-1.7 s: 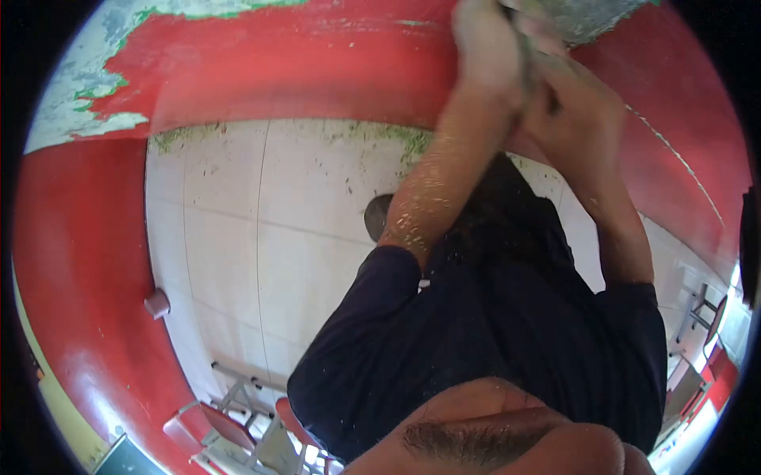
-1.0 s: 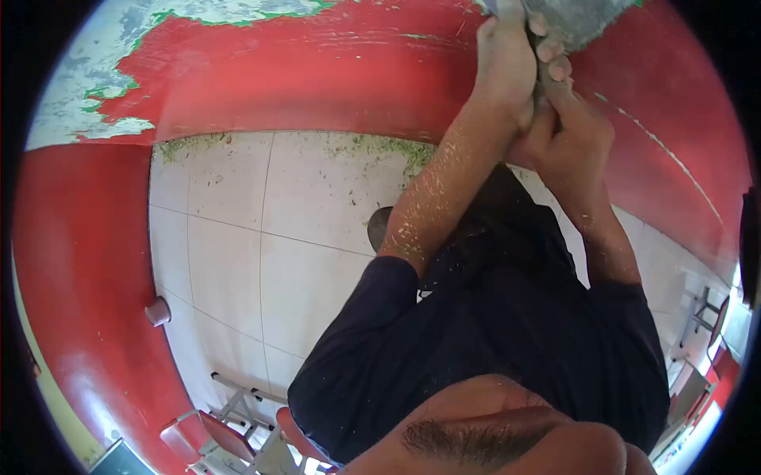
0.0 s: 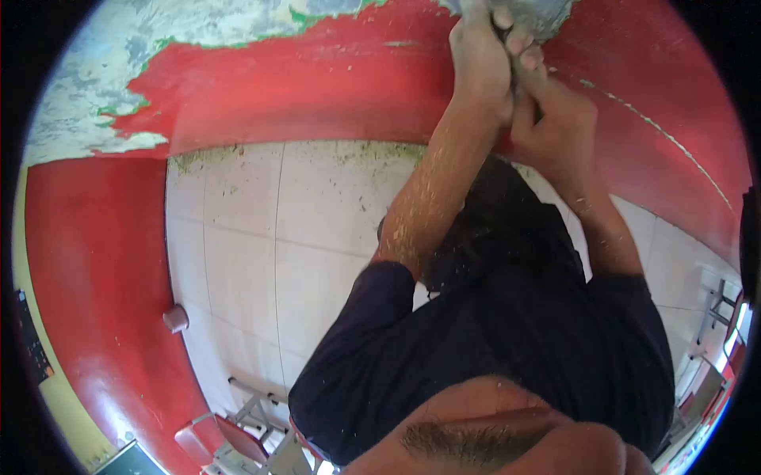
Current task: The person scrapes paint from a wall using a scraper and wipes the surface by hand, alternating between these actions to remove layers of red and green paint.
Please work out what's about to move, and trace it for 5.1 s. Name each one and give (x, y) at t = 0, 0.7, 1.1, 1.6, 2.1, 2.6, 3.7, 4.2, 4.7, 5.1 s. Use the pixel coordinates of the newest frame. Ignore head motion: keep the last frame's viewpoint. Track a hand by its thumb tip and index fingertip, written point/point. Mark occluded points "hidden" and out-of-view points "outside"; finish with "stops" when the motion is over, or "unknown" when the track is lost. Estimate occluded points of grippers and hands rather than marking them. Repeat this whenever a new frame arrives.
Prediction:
metal paint scraper: (498, 28) (490, 14) (502, 34) (487, 31) (474, 10) (493, 5) outside outside (480, 0) (487, 16)
left hand: outside/(504, 33) outside/(504, 23) outside/(512, 39) outside/(486, 17) outside/(497, 18) outside/(520, 14) outside outside/(517, 0) outside/(502, 5) outside/(514, 24)
right hand: (522, 97)/(512, 75) (518, 89)/(507, 69) (526, 87)/(512, 67) (504, 89)/(492, 58) (512, 80)/(492, 53) (526, 81)/(503, 37) (538, 70)/(516, 32) (529, 72)/(510, 39) (512, 71)/(489, 43) (531, 90)/(512, 57)

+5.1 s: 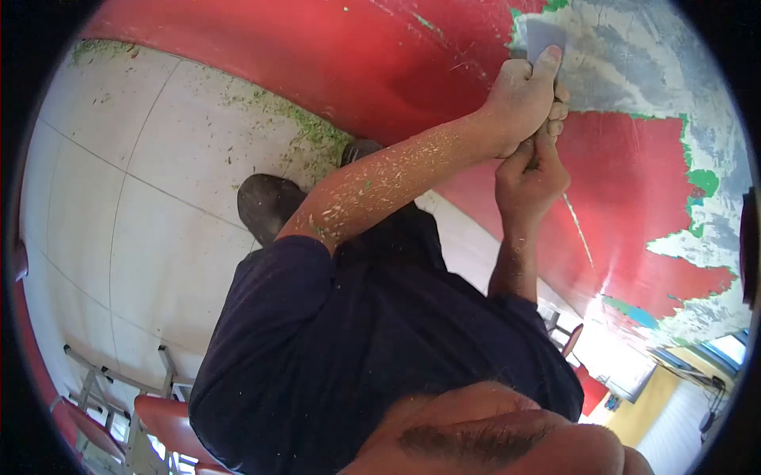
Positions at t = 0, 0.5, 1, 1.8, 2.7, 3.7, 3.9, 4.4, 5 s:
metal paint scraper: (549, 76) (550, 63) (556, 59) (554, 71) (591, 175) (550, 123) (542, 109) (520, 82) (513, 73)
left hand: (554, 49)/(563, 97) (547, 39)/(561, 88) (557, 35)/(566, 85) (562, 48)/(569, 99) (537, 107)/(533, 67) (541, 97)/(570, 114) (533, 76)/(561, 96) (510, 58)/(537, 82) (502, 53)/(534, 81)
right hand: (532, 140)/(537, 110) (527, 129)/(526, 114) (533, 128)/(533, 104) (542, 136)/(549, 105) (573, 200)/(592, 180) (542, 161)/(559, 131) (538, 151)/(544, 122) (519, 137)/(517, 113) (518, 136)/(524, 101)

